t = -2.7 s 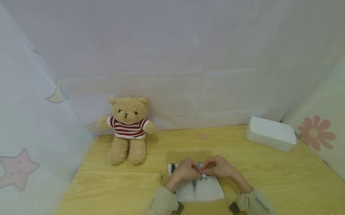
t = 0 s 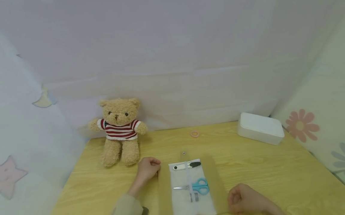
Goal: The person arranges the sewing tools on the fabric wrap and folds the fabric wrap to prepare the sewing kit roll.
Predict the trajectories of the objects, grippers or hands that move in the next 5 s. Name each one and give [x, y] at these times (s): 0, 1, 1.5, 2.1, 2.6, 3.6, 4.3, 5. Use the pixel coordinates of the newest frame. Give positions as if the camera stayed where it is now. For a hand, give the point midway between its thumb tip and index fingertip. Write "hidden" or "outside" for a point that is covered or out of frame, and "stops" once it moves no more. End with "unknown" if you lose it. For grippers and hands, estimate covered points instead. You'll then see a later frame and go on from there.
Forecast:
tan fabric tool wrap with white lining: [191, 188] [190, 189] [190, 186] [189, 181] stops
right hand: [226, 208] [222, 210] [221, 202] [219, 186] [212, 180] [211, 180] [207, 180] [209, 184]

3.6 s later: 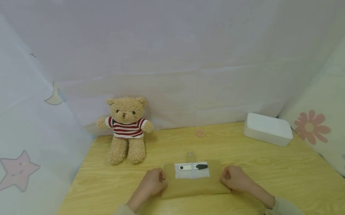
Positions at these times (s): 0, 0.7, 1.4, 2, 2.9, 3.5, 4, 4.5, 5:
left hand: [160, 183] [169, 184] [169, 190] [168, 189] [167, 173] [167, 170] [185, 175] [184, 174] [184, 166]
right hand: [217, 179] [213, 180] [215, 183] [214, 185] [214, 170] [209, 169] [196, 173] stops

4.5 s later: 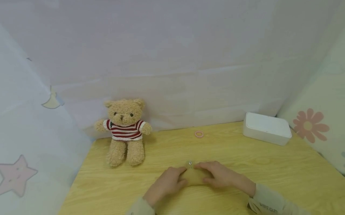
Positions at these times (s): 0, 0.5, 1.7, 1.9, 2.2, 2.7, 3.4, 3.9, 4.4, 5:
left hand: [183, 175] [184, 167] [186, 168] [185, 168] [184, 169] [185, 171] stops
right hand: [194, 173] [195, 174] [195, 174] [195, 174] [196, 173] [198, 168] [193, 167] [189, 168] stops

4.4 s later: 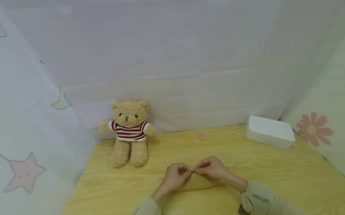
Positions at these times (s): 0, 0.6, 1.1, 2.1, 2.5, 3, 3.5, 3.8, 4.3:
left hand: [187, 173] [187, 173] [189, 172] [189, 178] [189, 177] [184, 181] [188, 178] [181, 183] [174, 185]
right hand: [191, 170] [191, 171] [191, 173] [191, 178] [192, 177] [198, 176] [197, 178] [205, 178] [214, 179]

